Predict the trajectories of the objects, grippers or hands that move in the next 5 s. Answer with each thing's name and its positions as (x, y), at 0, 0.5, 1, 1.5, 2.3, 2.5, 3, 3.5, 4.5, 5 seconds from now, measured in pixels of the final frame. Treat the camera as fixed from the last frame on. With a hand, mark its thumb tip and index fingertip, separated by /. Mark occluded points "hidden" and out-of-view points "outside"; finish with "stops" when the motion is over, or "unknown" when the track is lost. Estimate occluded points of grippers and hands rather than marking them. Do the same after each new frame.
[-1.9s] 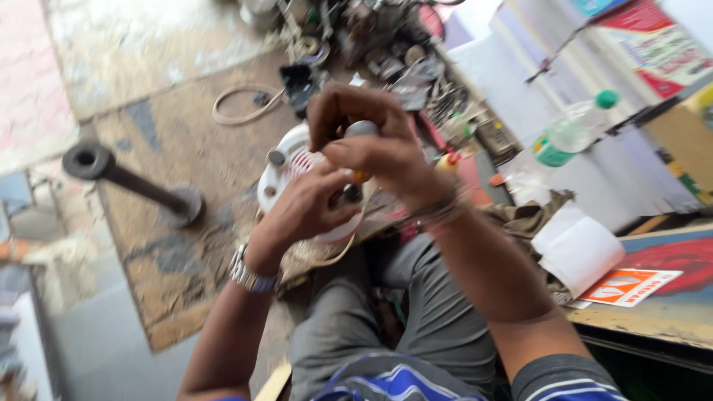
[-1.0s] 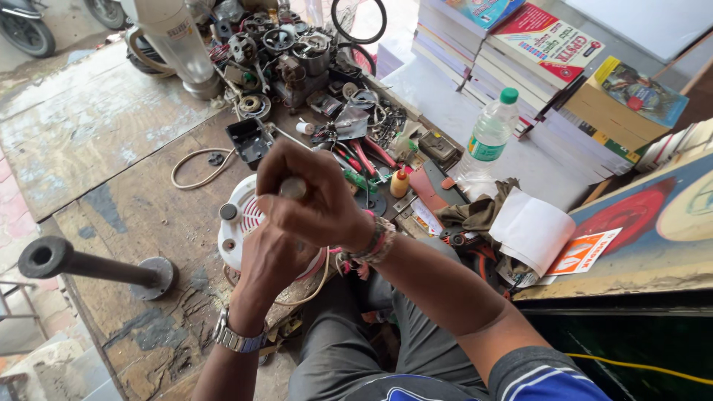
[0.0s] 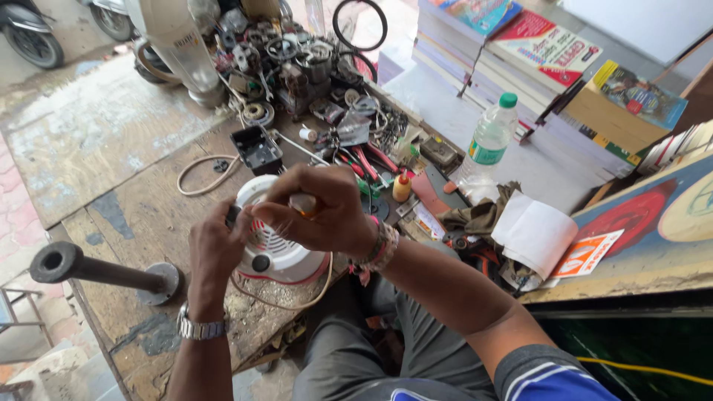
orange-handled screwdriver: (303, 207) (282, 186) (254, 171) (264, 147) (345, 164) (348, 162) (340, 181) (324, 195) (321, 210) (320, 220)
white vented mixer base cover: (276, 228) (214, 198) (220, 204) (201, 176) (168, 216) (182, 218) stops
pink-red mixer housing with motor and cord: (295, 271) (295, 271) (295, 271) (295, 271) (295, 271) (295, 271) (295, 271) (285, 234) stops
left hand: (249, 211)/(238, 203) (177, 190)/(153, 178) (179, 194)/(149, 183) (148, 167)/(111, 153) (142, 219)/(113, 233) (164, 220)/(133, 234) (171, 212)/(144, 209) (232, 224)/(225, 215) stops
right hand: (266, 209)/(276, 198) (234, 197)/(249, 175) (279, 147)/(281, 124) (295, 151)/(299, 121) (378, 155)/(378, 154) (381, 158)/(381, 157) (365, 172)/(364, 170) (340, 213)/(337, 204) (309, 211)/(309, 191) (330, 168)/(331, 167)

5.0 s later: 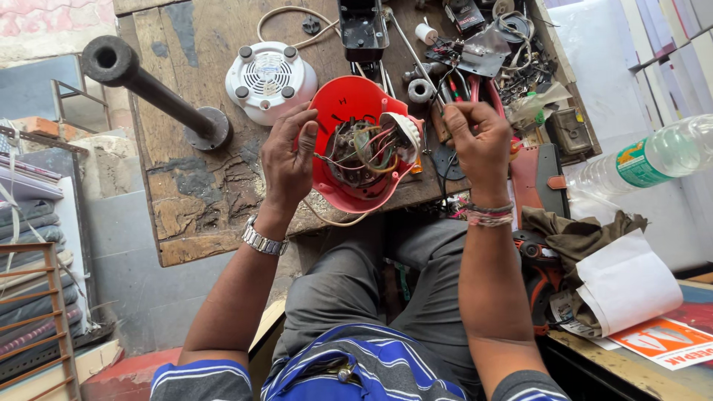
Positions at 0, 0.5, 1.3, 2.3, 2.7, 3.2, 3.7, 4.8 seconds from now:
orange-handled screwdriver: (416, 165) (416, 165) (416, 165) (416, 165) (416, 165) (416, 165) (399, 131) (416, 202)
pink-red mixer housing with motor and cord: (356, 146) (358, 144) (364, 152) (355, 130) (360, 136) (344, 147) stops
white switch panel with pink knob: (402, 134) (401, 136) (410, 138) hidden hidden (298, 114) stops
left hand: (315, 124)/(315, 111) (315, 124)/(317, 112) (311, 122)/(316, 113) (376, 197)/(373, 200) (280, 112)/(290, 110) (280, 129)/(290, 121) (365, 186)/(337, 119) (361, 183)/(347, 125)
right hand: (448, 107)/(448, 105) (407, 151)/(412, 120) (424, 135)/(433, 113) (419, 152)/(433, 135) (431, 184)/(442, 111) (374, 180)/(402, 119) (399, 156)/(403, 128) (426, 225)/(431, 191)

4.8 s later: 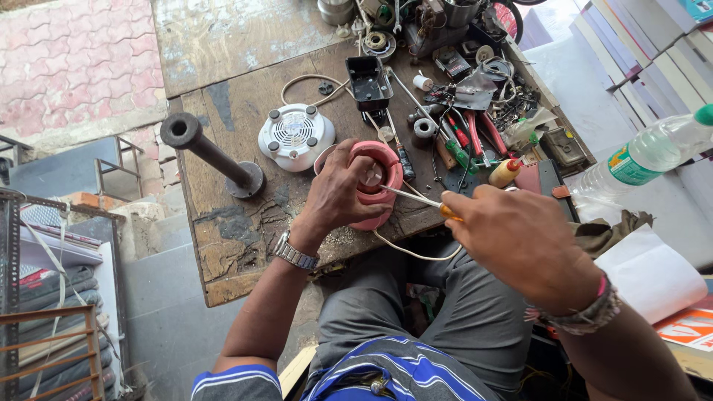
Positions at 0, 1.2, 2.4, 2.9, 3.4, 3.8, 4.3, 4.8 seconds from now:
orange-handled screwdriver: (440, 206) (420, 212) (442, 177) (416, 163) (424, 161) stops
pink-red mixer housing with motor and cord: (365, 184) (364, 184) (362, 185) (362, 185) (367, 185) (369, 182) (367, 181) (400, 180)
small white plastic coupler: (372, 176) (370, 176) (301, 192) (298, 206) (296, 220) stops
left hand: (387, 208)/(371, 161) (383, 206)/(359, 169) (303, 193)/(290, 189) (345, 186)/(339, 167) (366, 181)/(367, 173) (371, 177)/(371, 168) (323, 173)/(326, 179) (349, 169)/(350, 167)
right hand: (450, 228)/(450, 201) (439, 239)/(434, 206) (440, 197)/(447, 172) (415, 196)/(419, 166) (381, 221)/(401, 161) (372, 215)/(403, 155) (376, 213)/(391, 189) (436, 211)/(446, 192)

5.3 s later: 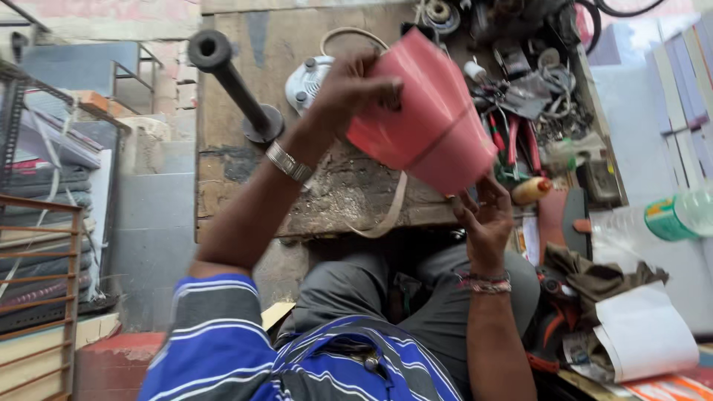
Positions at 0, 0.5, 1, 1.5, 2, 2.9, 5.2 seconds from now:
pink-red mixer housing with motor and cord: (418, 115) (374, 78) (396, 139) stops
white switch panel with pink knob: (353, 121) (353, 121) (353, 121) (367, 80) (473, 64) (450, 88) (476, 125)
left hand: (398, 83)/(398, 75) (389, 121)/(372, 122) (395, 211)/(399, 202) (380, 65)/(376, 72) (438, 91)/(456, 82) (421, 107)/(436, 54) unknown
right hand: (462, 207)/(484, 180) (456, 194)/(471, 179) (452, 194)/(463, 180) (443, 191)/(447, 183) (475, 137)/(503, 105) (462, 99)/(470, 92) (464, 142)/(523, 83)

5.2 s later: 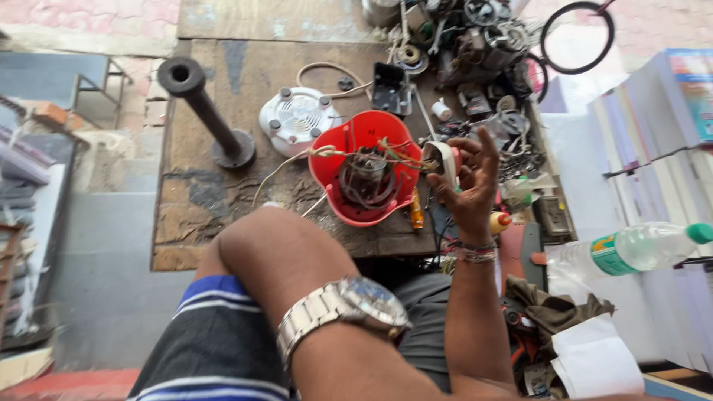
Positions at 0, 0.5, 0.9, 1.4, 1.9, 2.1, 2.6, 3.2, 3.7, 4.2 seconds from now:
white switch panel with pink knob: (441, 165) (445, 165) (439, 164) (433, 152) (436, 150) stops
right hand: (430, 180)/(483, 129) (430, 173)/(485, 124) (432, 182)/(480, 136) (421, 184)/(468, 131) (420, 184)/(470, 134) (422, 184)/(472, 133) (422, 186)/(473, 134) (425, 195)/(479, 138) (426, 193)/(475, 141) (425, 189)/(476, 139)

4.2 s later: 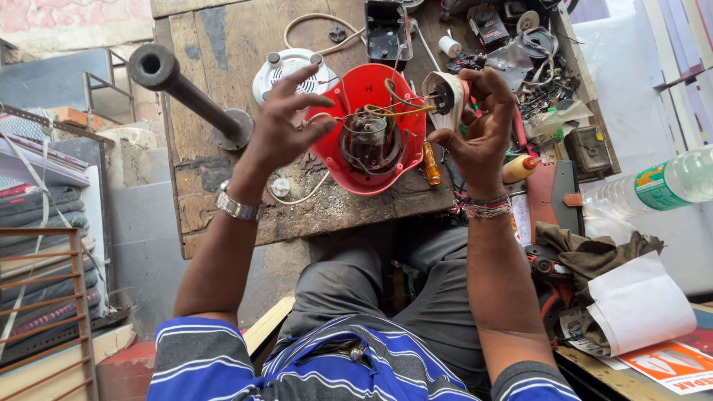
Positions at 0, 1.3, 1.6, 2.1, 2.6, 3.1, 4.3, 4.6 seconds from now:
white switch panel with pink knob: (446, 99) (446, 101) (445, 101) (442, 101) (443, 102) (443, 101) (390, 81) (359, 64)
left hand: (330, 128)/(328, 115) (266, 149)/(262, 153) (219, 134)/(160, 128) (404, 128)/(402, 108) (408, 116)/(405, 104) (421, 93)/(411, 89) (375, 68)/(385, 49) (325, 33)/(350, 30)
right hand: (433, 143)/(488, 73) (434, 141)/(489, 73) (437, 143)/(485, 72) (429, 143)/(480, 74) (427, 145)/(478, 75) (430, 149)/(478, 76) (504, 88)/(526, 69) (453, 142)/(457, 138)

